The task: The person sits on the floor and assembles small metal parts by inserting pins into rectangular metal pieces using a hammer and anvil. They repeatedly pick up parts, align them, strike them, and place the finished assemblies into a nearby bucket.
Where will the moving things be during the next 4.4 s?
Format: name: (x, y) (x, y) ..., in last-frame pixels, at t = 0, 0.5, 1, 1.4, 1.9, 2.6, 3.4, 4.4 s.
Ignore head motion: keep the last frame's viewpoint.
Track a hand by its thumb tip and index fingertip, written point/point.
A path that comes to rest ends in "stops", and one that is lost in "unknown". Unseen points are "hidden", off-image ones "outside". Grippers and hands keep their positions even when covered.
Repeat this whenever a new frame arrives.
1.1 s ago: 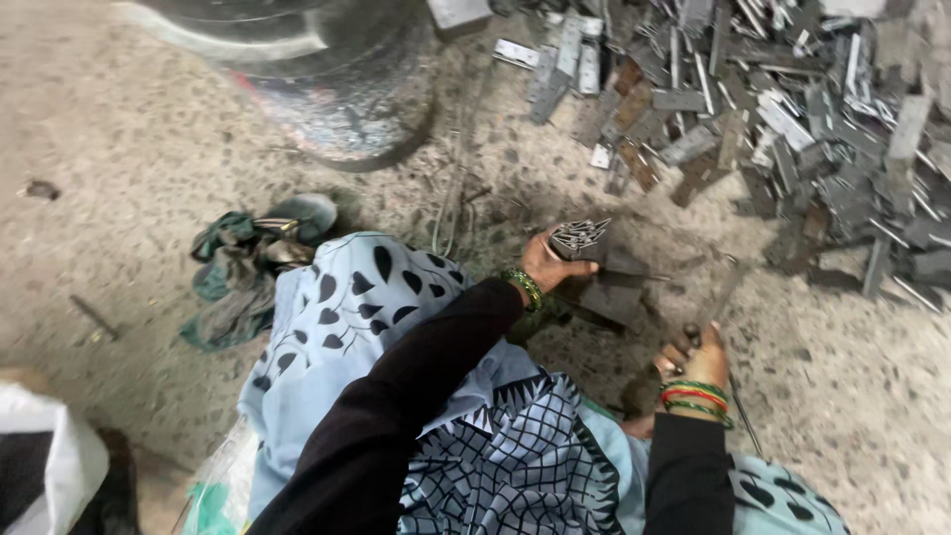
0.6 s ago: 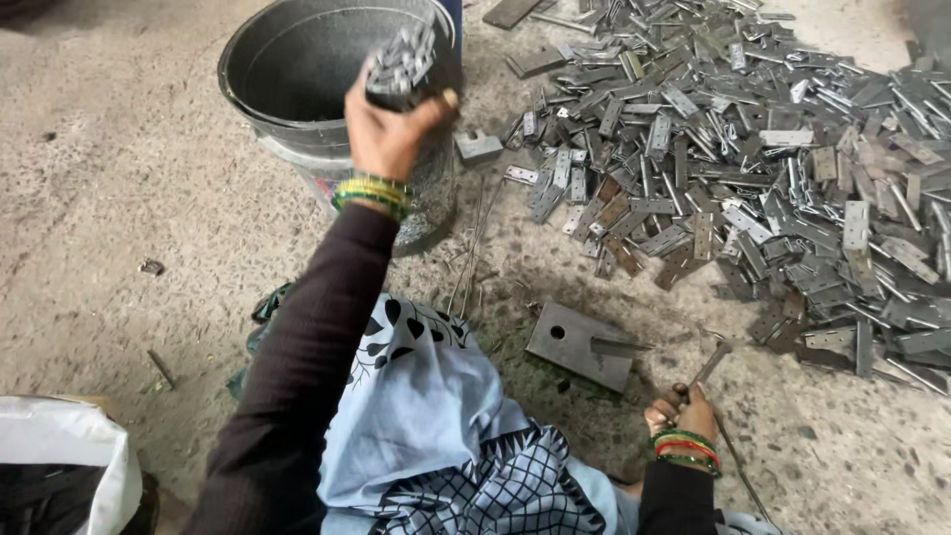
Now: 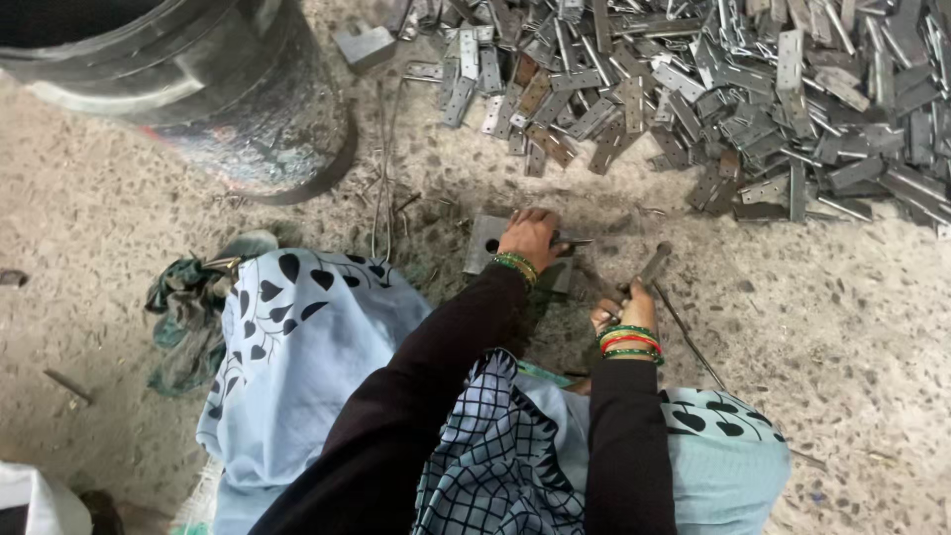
small metal hammer: (646, 273) (643, 251) (622, 196) (645, 193) (591, 222) (575, 240) (568, 235) (560, 248)
metal hinge with pin: (562, 247) (557, 226) (559, 226) (556, 225) (556, 228) (553, 228) (522, 248) (494, 232)
left hand: (560, 245)/(558, 220) (543, 225)/(539, 213) (536, 222)/(547, 217) (539, 225)/(550, 215) (541, 231)/(548, 217) (539, 235)/(547, 220) (515, 267)/(507, 240) (501, 264)/(464, 245)
right hand: (639, 279)/(626, 290) (632, 263)/(620, 279) (613, 241)/(591, 255) (616, 245)/(596, 255) (594, 253)/(574, 268) (576, 271)/(573, 291) (568, 288)/(576, 300) (568, 294)/(573, 304)

